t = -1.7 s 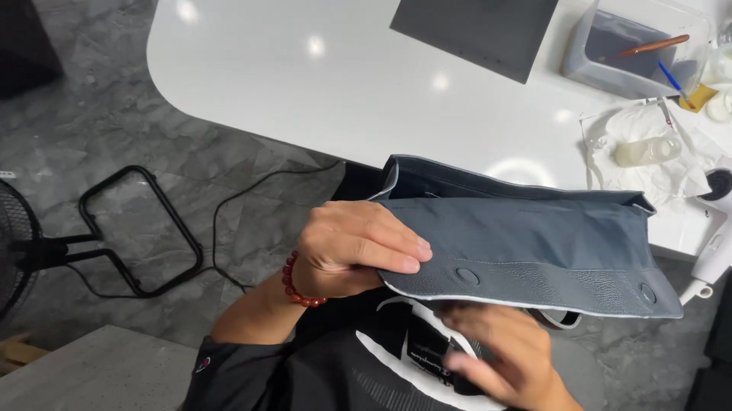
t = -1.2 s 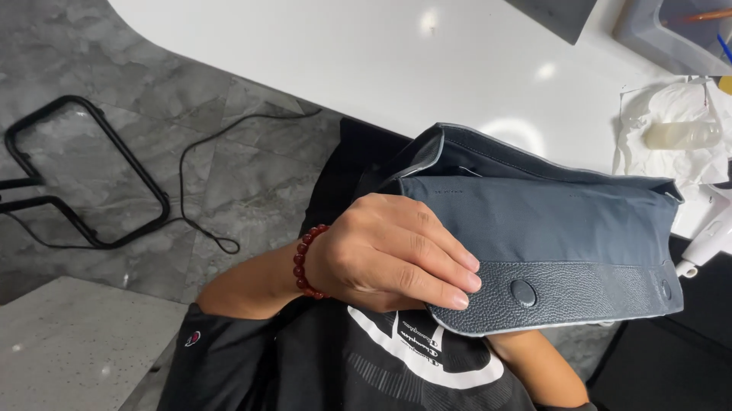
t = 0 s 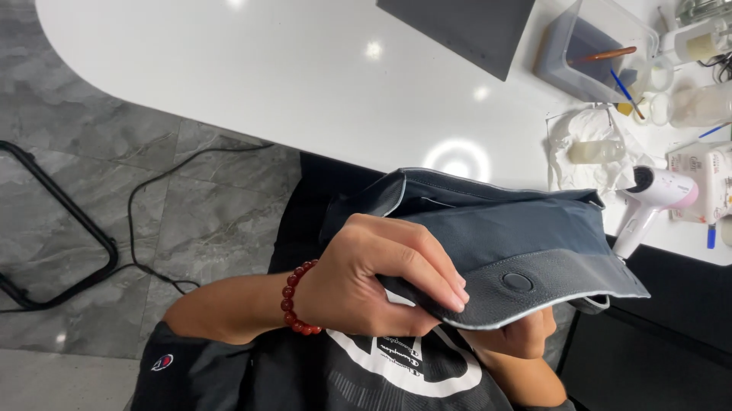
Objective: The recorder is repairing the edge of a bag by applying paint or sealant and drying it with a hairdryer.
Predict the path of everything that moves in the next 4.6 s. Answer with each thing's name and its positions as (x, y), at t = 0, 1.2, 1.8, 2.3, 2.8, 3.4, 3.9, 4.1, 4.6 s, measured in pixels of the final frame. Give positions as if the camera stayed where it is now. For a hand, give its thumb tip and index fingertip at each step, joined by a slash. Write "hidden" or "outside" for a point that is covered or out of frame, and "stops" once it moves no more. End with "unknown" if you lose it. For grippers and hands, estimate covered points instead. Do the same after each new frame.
dark blue bag with leather trim: (503, 242) (462, 219) (453, 222) (489, 234) (476, 234) (460, 239) (460, 240) (462, 236) (491, 236)
left hand: (443, 323)/(449, 305) (424, 308)/(425, 311) (415, 305)/(407, 307) (410, 310)/(398, 311) (411, 305)/(390, 304) (424, 247)/(402, 213) (416, 225)/(381, 191) (416, 223)/(377, 189) (415, 235)/(374, 203)

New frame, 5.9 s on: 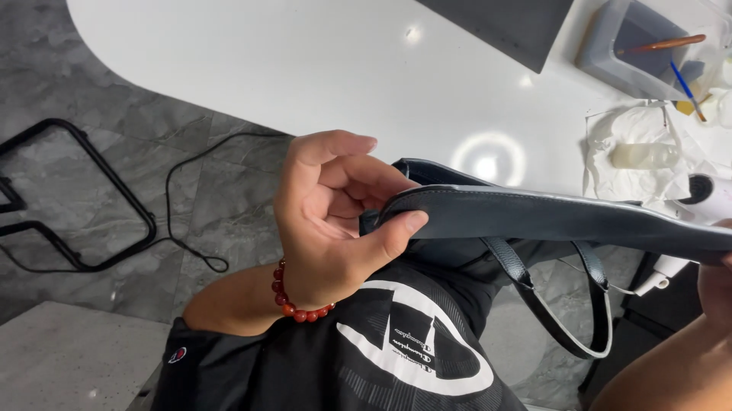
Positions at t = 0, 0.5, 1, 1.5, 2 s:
dark blue bag with leather trim: (532, 226) (517, 227) (525, 235) (515, 237) (505, 242)
left hand: (413, 213)/(367, 149) (422, 229)/(386, 178) (433, 240)/(416, 225) (418, 231)/(395, 234) (369, 176)/(386, 109)
right hand: (718, 253)/(713, 264) (716, 273)/(709, 289) (701, 290)/(692, 295) (693, 293)/(675, 298) (686, 322)/(688, 327)

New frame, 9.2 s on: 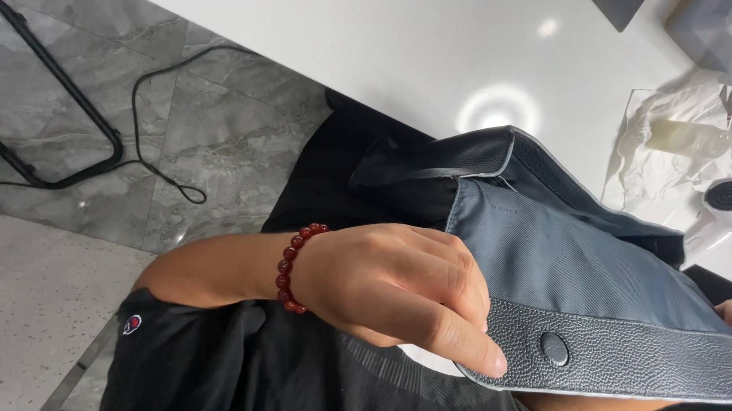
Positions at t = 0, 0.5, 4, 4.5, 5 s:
dark blue bag with leather trim: (560, 263) (551, 281) (586, 249) (590, 255) (595, 257)
left hand: (467, 334)/(487, 368) (454, 323)/(534, 217) (496, 300)/(488, 281) (493, 286)/(485, 266) (494, 287)/(481, 258)

